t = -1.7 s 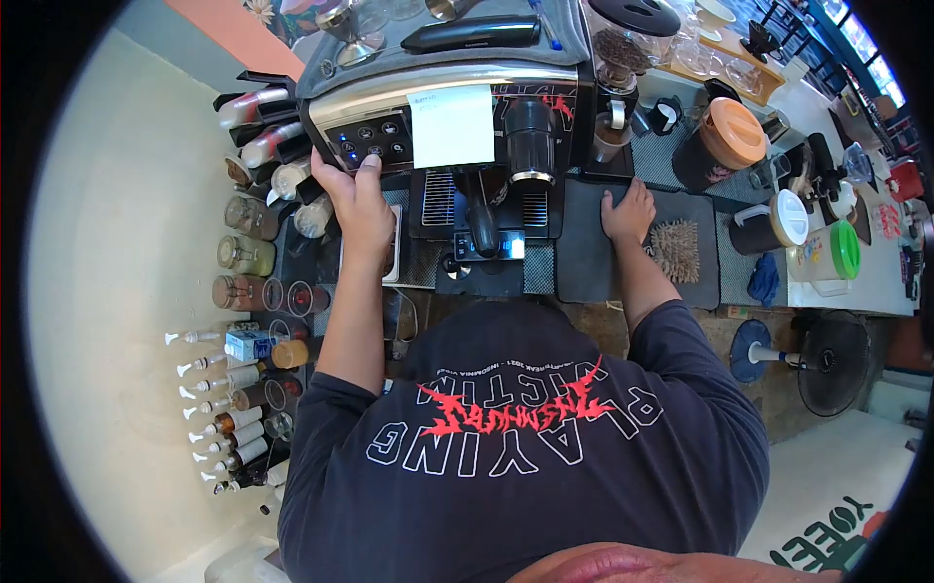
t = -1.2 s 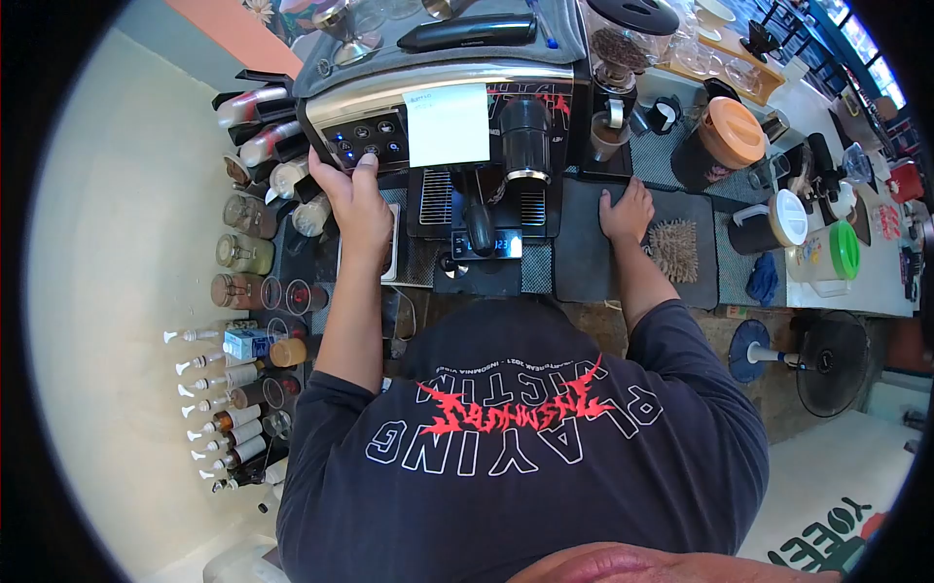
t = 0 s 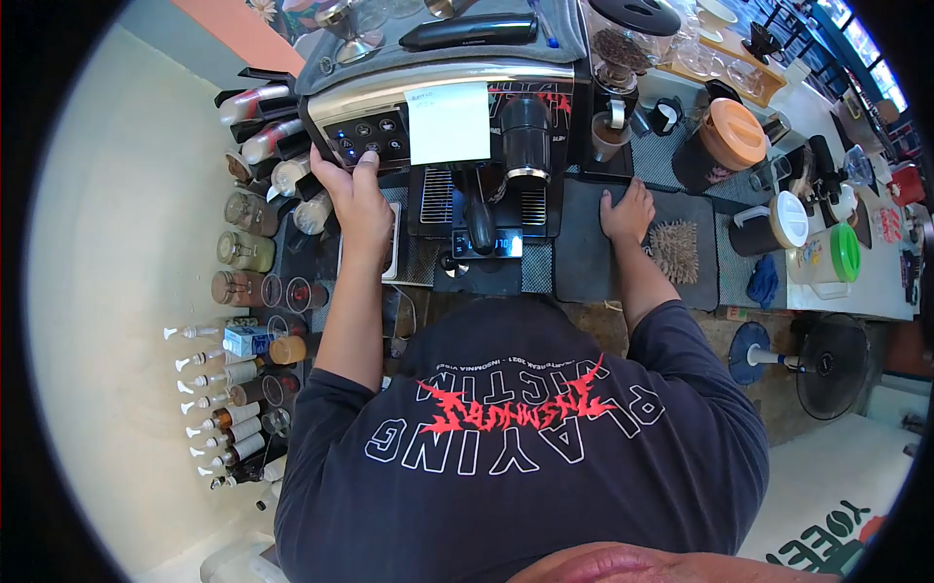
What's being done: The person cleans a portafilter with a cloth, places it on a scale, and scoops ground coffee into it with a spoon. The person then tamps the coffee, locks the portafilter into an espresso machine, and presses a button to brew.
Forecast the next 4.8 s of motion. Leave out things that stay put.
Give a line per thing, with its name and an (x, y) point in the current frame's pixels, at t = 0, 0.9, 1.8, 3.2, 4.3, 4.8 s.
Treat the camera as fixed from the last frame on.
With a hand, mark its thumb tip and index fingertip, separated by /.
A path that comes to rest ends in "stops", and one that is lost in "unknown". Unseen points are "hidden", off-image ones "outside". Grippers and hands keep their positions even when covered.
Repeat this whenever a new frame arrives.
left hand: (366, 154)/(325, 131) (367, 154)/(325, 131) (368, 154)/(326, 130) (369, 155)/(325, 134) (497, 318)/(499, 316) (546, 332)/(545, 332)
right hand: (608, 194)/(637, 177) (608, 194)/(638, 177) (608, 194)/(637, 178) (608, 194)/(638, 178) (625, 169)/(642, 158) (591, 161)/(617, 134)

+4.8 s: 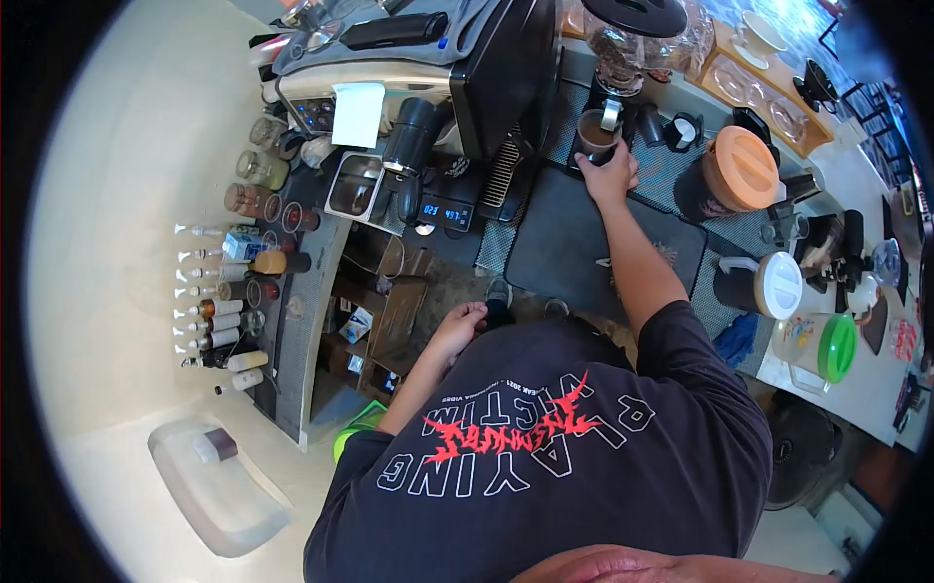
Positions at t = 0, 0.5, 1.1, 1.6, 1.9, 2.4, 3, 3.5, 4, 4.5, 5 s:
shaggy grey-brown cloth: (655, 258) (655, 258) (631, 241) (557, 217) stops
black digital scale: (451, 201) (451, 201) (451, 201) (457, 206) (462, 207) (487, 235) (619, 260) (606, 258) stops
black-handled portafilter: (410, 194) (410, 194) (410, 194) (410, 194) (410, 194) (410, 194) (410, 194) (410, 194) (380, 163) (380, 163) (341, 190)
left hand: (483, 308)/(486, 308) (430, 264)/(430, 257) (396, 204)/(401, 192) (417, 180)/(419, 174) (425, 179)/(432, 175) (426, 180)/(432, 172) (431, 184)/(436, 178) (407, 249)/(411, 240) (384, 285)/(388, 275) (349, 245)/(356, 239) (348, 210)/(355, 217)
right hand: (578, 157)/(615, 137) (583, 173)/(621, 164) (625, 241)/(634, 229) (471, 221)/(475, 227) (469, 220)/(463, 219) (508, 276)/(501, 270) (625, 300)/(619, 295) (514, 251)/(515, 253) (379, 139)/(380, 144) (363, 186)/(366, 194) (355, 214)/(357, 194)

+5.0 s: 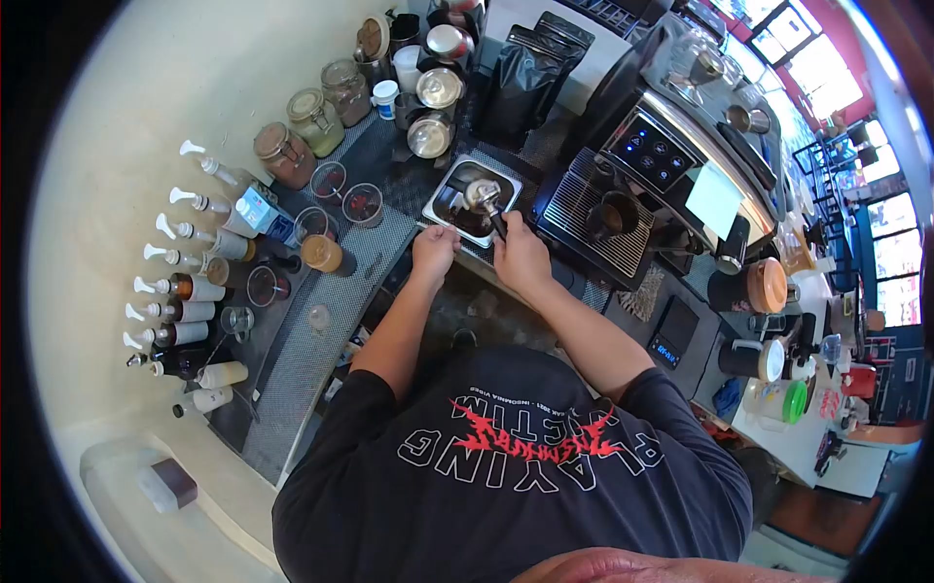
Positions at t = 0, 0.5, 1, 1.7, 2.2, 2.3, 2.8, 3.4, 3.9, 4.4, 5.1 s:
shaggy grey-brown cloth: (642, 293) (642, 293) (642, 293) (647, 283) (598, 319) (557, 325) (397, 347) (373, 374) (382, 342) (473, 336) (689, 307)
black-handled portafilter: (487, 203) (490, 190) (491, 208) (546, 328) (498, 341) (480, 347) (390, 383) (367, 380) (369, 360) (433, 354) (681, 314)
left hand: (454, 223)/(457, 234) (453, 225)/(457, 235) (451, 232)/(460, 239) (566, 359)/(561, 354) (518, 377)/(507, 377) (502, 383)/(487, 385) (413, 418)/(399, 416) (383, 406)/(371, 403) (384, 393)/(368, 382) (434, 393)/(423, 380) (666, 354)/(666, 329)
right hand: (497, 238)/(506, 216) (500, 226)/(509, 206) (503, 241)/(510, 225) (638, 313)/(641, 299) (607, 317)/(612, 302) (563, 329)/(564, 305) (415, 353)/(398, 348) (374, 368)/(367, 374) (379, 317)/(373, 324) (485, 347)/(481, 328) (669, 346)/(654, 345)

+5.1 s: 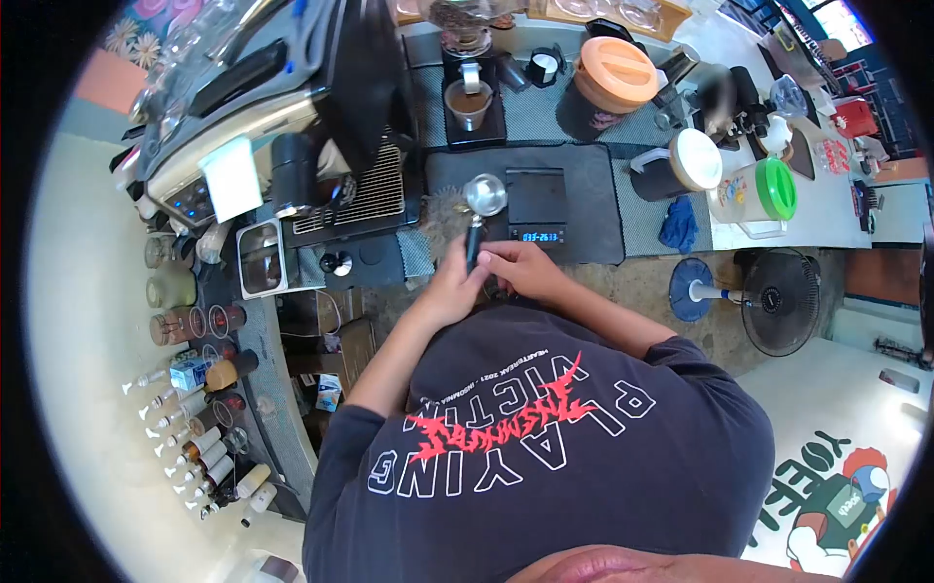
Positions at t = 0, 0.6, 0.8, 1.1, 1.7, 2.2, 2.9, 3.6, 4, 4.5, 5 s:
black-handled portafilter: (482, 206) (591, 187) (583, 188) (549, 179) (525, 175) stops
left hand: (488, 266)/(475, 235) (515, 235)/(500, 239) (518, 231)/(505, 240) (518, 232)/(505, 240) (489, 231)/(485, 234) (481, 205)/(473, 198) (494, 110)/(448, 92) (492, 109)/(451, 92) (492, 113)/(443, 97) (493, 110)/(438, 88) (497, 107)/(443, 85)
right hand: (480, 258)/(475, 261) (581, 224)/(589, 235) (578, 226)/(592, 230) (557, 215)/(571, 214) (545, 202)/(551, 195) (508, 125)/(509, 111) (493, 91)/(503, 92) (465, 95)/(486, 96) (486, 90)/(503, 93) (481, 82)/(495, 71) (490, 91)/(497, 90)

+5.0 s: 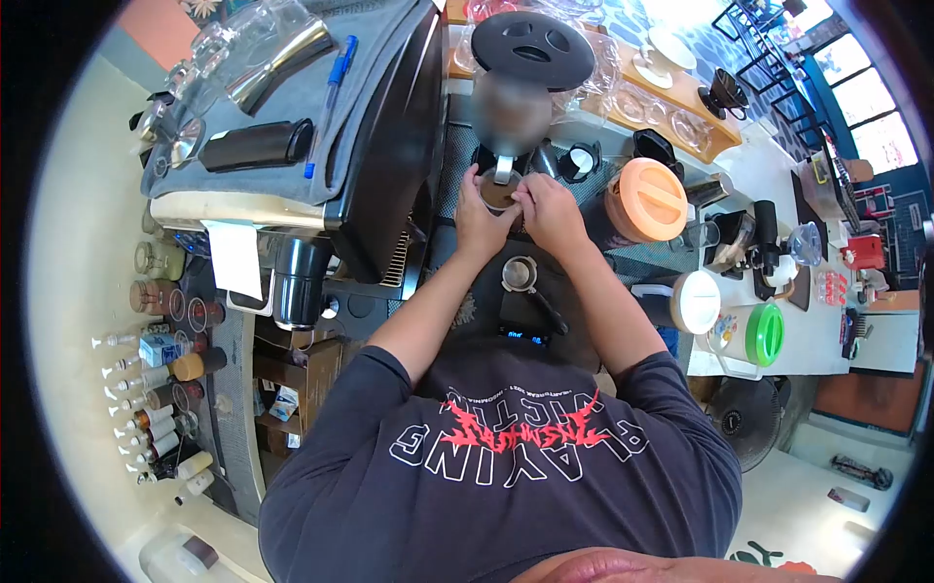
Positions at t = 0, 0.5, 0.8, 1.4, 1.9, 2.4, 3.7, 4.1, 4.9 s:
clear cup of ground coffee: (499, 191) (501, 191) (500, 190) (502, 192) (501, 241) (511, 298) (498, 296) (502, 294) (502, 288)
metal spoon: (512, 197) (522, 203) (533, 199) (560, 216) (588, 255) (539, 304) (517, 314) (516, 307) (525, 295)
left hand: (520, 206)/(474, 166) (516, 207)/(482, 170) (517, 208)/(484, 170) (518, 207)/(491, 174) (517, 265)/(498, 219) (528, 318)/(519, 268) (514, 317)/(498, 268) (517, 314)/(502, 264) (517, 305)/(501, 259)
right hand: (519, 193)/(526, 192) (536, 205)/(537, 200) (544, 207)/(543, 200) (565, 210)/(566, 207) (629, 275)/(620, 264) (551, 310)/(546, 301) (550, 314)/(543, 305) (539, 317)/(532, 309) (554, 312)/(549, 300)

